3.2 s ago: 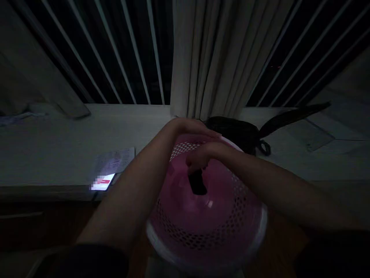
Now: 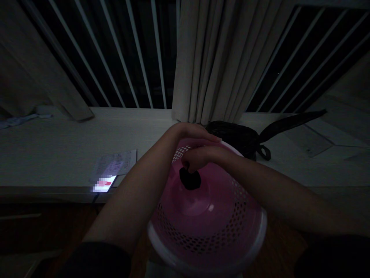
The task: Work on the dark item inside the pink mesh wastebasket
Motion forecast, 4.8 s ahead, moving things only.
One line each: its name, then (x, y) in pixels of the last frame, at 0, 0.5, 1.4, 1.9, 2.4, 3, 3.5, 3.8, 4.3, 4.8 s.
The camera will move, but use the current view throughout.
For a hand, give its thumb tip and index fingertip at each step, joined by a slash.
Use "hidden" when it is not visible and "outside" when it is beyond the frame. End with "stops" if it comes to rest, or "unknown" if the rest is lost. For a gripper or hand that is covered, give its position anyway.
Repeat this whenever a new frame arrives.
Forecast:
pink mesh wastebasket: (207, 206) (207, 209) (206, 216) (204, 213) (204, 213) (204, 217) (204, 215) (203, 206) (200, 201) (199, 205)
small black cloth: (190, 178) (187, 180) (185, 195) (189, 190) (192, 191) (195, 192) (198, 194) (200, 195) (204, 198) (196, 204)
left hand: (217, 143)/(210, 147) (218, 142)/(214, 144) (224, 149)/(210, 151) (224, 147)/(209, 151) (225, 148)/(212, 153) (226, 154)/(213, 157) (226, 151)/(215, 154) (220, 143)/(206, 151) (210, 143)/(198, 153) (209, 147)/(201, 153)
right hand: (191, 173)/(185, 171) (192, 173)/(185, 172) (187, 185)/(182, 183) (185, 184)/(179, 182) (185, 188)/(181, 183) (186, 189)/(180, 184) unknown

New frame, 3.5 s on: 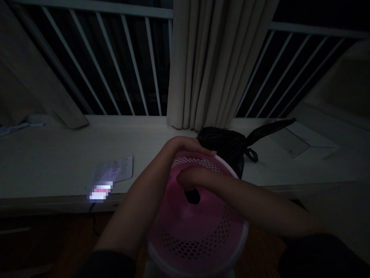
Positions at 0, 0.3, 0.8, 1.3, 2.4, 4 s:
pink mesh wastebasket: (197, 215) (196, 207) (193, 203) (192, 206) (193, 211) (195, 203)
small black cloth: (192, 197) (194, 198) (197, 200) (191, 206) (190, 207) (190, 195)
left hand: (214, 157)/(206, 159) (209, 149)/(199, 157) (201, 150)/(191, 158) (200, 153)/(194, 159) (198, 155)/(195, 159) (192, 150)/(188, 151)

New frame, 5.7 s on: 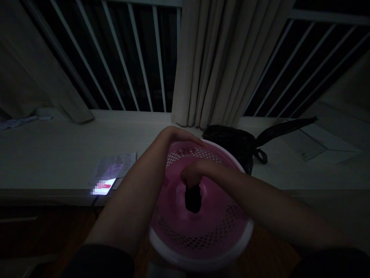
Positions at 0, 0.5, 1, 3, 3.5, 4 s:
left hand: (202, 147)/(202, 154) (204, 146)/(203, 157) (204, 128)/(200, 151) (209, 136)/(204, 156) stops

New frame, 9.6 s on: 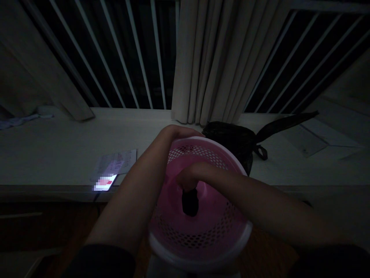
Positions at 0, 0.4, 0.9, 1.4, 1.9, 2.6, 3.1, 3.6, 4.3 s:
left hand: (207, 139)/(204, 152) (206, 140)/(204, 152) (206, 140)/(206, 150) (205, 140)/(205, 150) (204, 141)/(204, 151) (203, 141)/(204, 149) (205, 141)/(204, 149) (213, 133)/(207, 148) (211, 138)/(207, 148)

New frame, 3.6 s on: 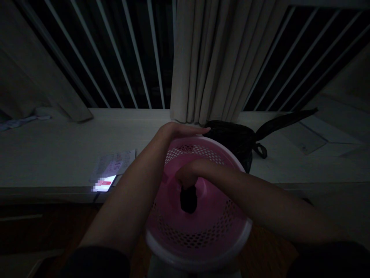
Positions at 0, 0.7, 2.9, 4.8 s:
small black cloth: (188, 199) (189, 198) (192, 188) hidden
left hand: (211, 131)/(205, 147) (209, 137)/(206, 147) (201, 142)/(200, 149) (210, 134)/(205, 151)
right hand: (187, 189)/(187, 190) (186, 189)/(187, 188) (191, 180)/(194, 179) unknown

